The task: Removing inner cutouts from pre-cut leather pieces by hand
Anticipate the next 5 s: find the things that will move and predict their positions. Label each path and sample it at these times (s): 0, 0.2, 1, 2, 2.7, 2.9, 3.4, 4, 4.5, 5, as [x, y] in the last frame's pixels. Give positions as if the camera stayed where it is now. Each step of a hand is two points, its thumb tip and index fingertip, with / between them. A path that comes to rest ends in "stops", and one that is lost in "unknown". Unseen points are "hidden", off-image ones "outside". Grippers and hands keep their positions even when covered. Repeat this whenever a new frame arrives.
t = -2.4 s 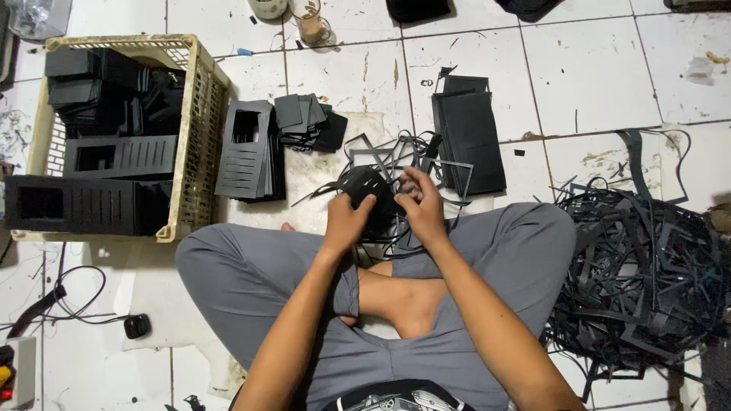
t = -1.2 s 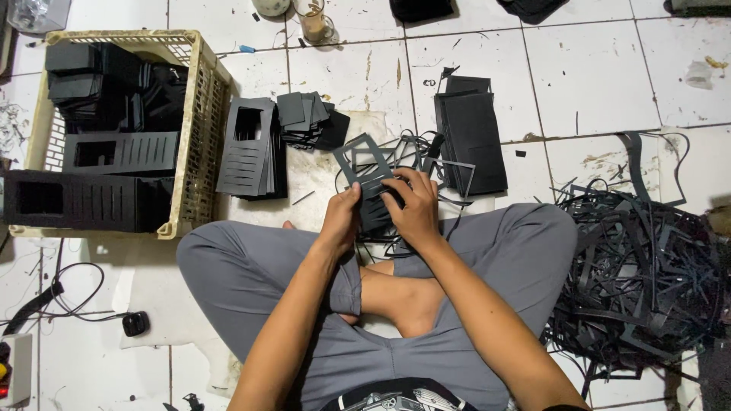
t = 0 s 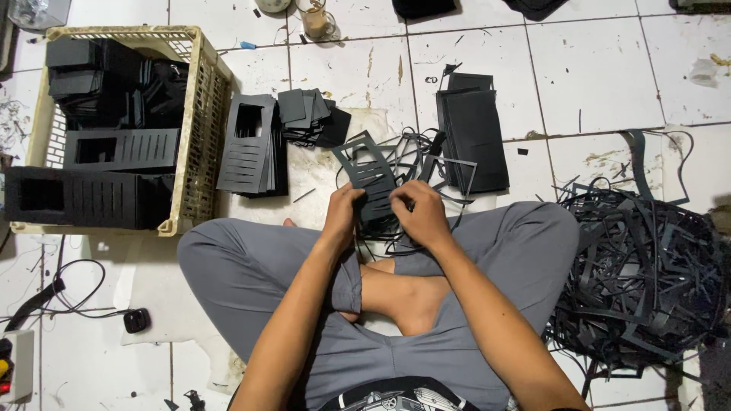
black slotted leather panel: [371, 180] [376, 186] [378, 183] [366, 171] [389, 195] [394, 179] [330, 197] [254, 151] [256, 148] [250, 153]
left hand: [359, 189]/[365, 181] [370, 199]/[378, 190] [378, 197]/[373, 176] [362, 182]/[370, 177] [379, 197]/[389, 182] [359, 181]/[359, 174] [297, 211]/[296, 204] [222, 170]/[215, 164] [228, 168]/[228, 167] [229, 173]/[219, 164]
right hand: [397, 201]/[392, 198] [387, 191]/[384, 181] [392, 192]/[390, 182] [382, 198]/[385, 197] [390, 193]/[395, 174] [401, 182]/[413, 196] [347, 204]/[346, 194] [269, 162]/[275, 150] [248, 165]/[272, 144] [263, 177]/[280, 152]

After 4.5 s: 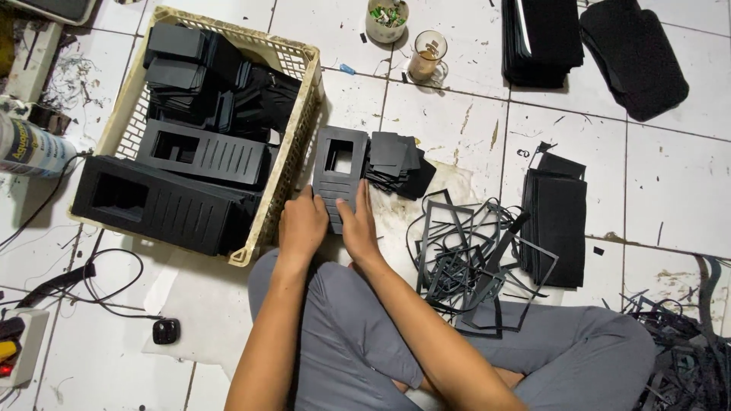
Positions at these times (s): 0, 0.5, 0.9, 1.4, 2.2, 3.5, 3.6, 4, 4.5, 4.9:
black slotted leather panel: [554, 228] [554, 228] [554, 228] [555, 237] [549, 238] [460, 258] [457, 271] [458, 260] [462, 259] [464, 264]
small black leather rectangle cutout: hidden hidden hidden hidden hidden [460, 271] [454, 274] [448, 270] [419, 257] [392, 182]
left hand: [316, 199]/[309, 192] [319, 206]/[306, 191] [434, 255]/[444, 248] [490, 273]/[501, 266] [490, 263]/[499, 261] [438, 255]/[441, 259] [444, 256]/[428, 246] [457, 268]/[446, 260] [417, 240]/[408, 231] [410, 196]/[403, 188]
right hand: [338, 201]/[361, 181] [353, 220]/[371, 194] [554, 264]/[545, 255] [563, 269]/[587, 266] [563, 265]/[574, 265] [477, 285]/[478, 268] [477, 282]/[479, 262] [460, 276]/[465, 261] [482, 267]/[473, 265] [482, 271]/[474, 265]

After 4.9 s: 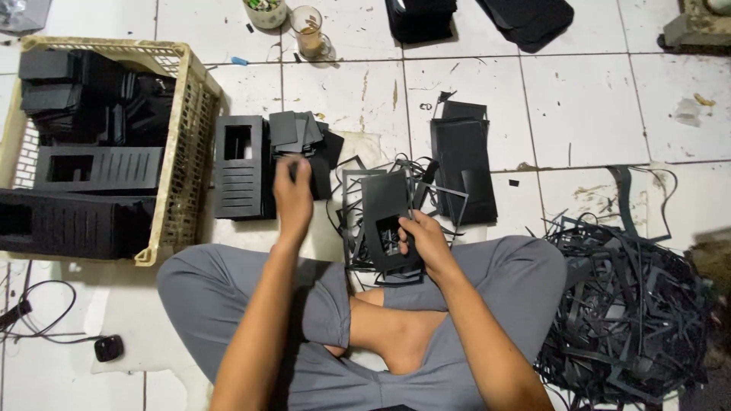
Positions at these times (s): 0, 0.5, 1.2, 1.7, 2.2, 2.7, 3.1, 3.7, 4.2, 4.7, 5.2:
black slotted leather panel: [389, 219] [376, 218] [411, 204] [400, 221] [377, 223] [373, 224] [381, 230] [385, 265] [387, 266] [377, 269] [394, 259]
small black leather rectangle cutout: [292, 154] [298, 126] stops
left hand: [306, 162]/[303, 158] [334, 188]/[332, 165] [347, 204]/[348, 194] [378, 212]/[380, 211] [371, 218]/[372, 227] [361, 215]/[360, 223] [381, 227]/[374, 234] [381, 258]/[372, 266] [394, 250]/[377, 259] [367, 210]/[368, 228] [384, 233]/[398, 213]
right hand: [402, 220]/[397, 218] [396, 221]/[385, 215] [447, 200]/[432, 195] [429, 215]/[417, 211] [387, 237]/[386, 226] [414, 219]/[407, 210] [413, 210]/[406, 207] [429, 199]/[421, 210] [394, 225]/[396, 228] [378, 229]/[377, 234] [405, 214]/[401, 222]

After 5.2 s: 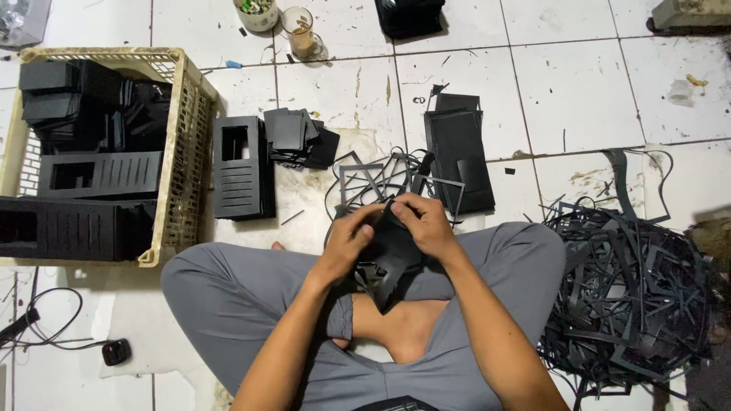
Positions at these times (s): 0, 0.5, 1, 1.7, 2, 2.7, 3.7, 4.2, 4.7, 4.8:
black slotted leather panel: [386, 251] [328, 198] [303, 212] [268, 194] [274, 189] [364, 203] [370, 207] [367, 201] stops
left hand: [373, 226]/[387, 206] [327, 196]/[332, 200] [299, 213]/[307, 214] [256, 187]/[274, 184] [268, 188]/[279, 181] [357, 202]/[363, 206] [351, 207]/[354, 204] [351, 202]/[354, 200] [346, 196]/[348, 194] [347, 196]/[347, 195]
right hand: [394, 206]/[390, 214] [366, 231]/[367, 232] [356, 244]/[344, 234] [382, 233]/[372, 224] [410, 209]/[403, 189] [375, 225]/[375, 220] [394, 212]/[390, 216] [388, 209]/[384, 212] stops

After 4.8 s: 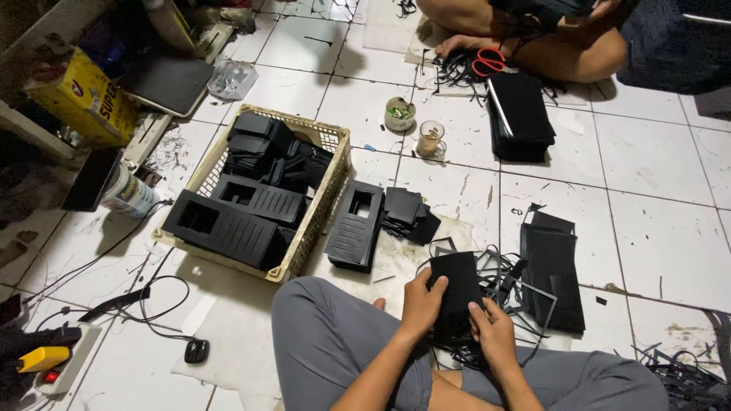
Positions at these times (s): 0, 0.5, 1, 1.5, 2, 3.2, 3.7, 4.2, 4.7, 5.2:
black slotted leather panel: [458, 293] [466, 301] [469, 339] [457, 310] [457, 299] [461, 311] [459, 307] [459, 308] [475, 309] [491, 299]
left hand: [442, 281]/[441, 281] [434, 277]/[416, 247] [470, 322]/[465, 318] [449, 291]/[448, 285] [447, 286]/[446, 279] [457, 296]/[459, 297] [446, 288]/[445, 286] [443, 289]/[444, 283] [464, 290]/[463, 290] [485, 287]/[481, 282]
right hand: [473, 308]/[465, 308] [485, 312]/[483, 302] [476, 331]/[473, 321] [500, 300]/[532, 277] [469, 295]/[467, 279] [474, 304]/[474, 297] [522, 298]/[515, 294] [472, 300]/[473, 285] [492, 299]/[489, 290] [503, 294]/[502, 281]

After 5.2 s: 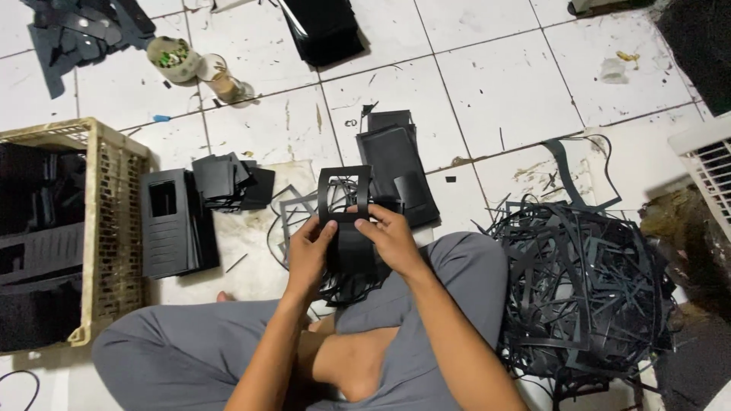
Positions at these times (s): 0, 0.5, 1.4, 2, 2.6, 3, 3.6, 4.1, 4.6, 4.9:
black slotted leather panel: [348, 232] [404, 176] [413, 176] [358, 214] [345, 217] [319, 246] [296, 255] [296, 260] [297, 257] [304, 255]
left hand: [338, 224]/[337, 217] [378, 199]/[384, 188] [310, 224]/[314, 224] [326, 212]/[339, 229] [319, 211]/[326, 224] [294, 235]/[300, 245] [282, 249]/[290, 251] [282, 248]/[290, 257] [259, 247]/[270, 255] [277, 249]/[287, 251]
right hand: [354, 223]/[351, 208] [419, 158]/[410, 142] [430, 158]/[419, 142] [364, 204]/[351, 185] [350, 206]/[346, 184] [320, 240]/[315, 214] [298, 256]/[294, 241] [303, 249]/[297, 251] [317, 240]/[316, 219] [306, 250]/[307, 231]

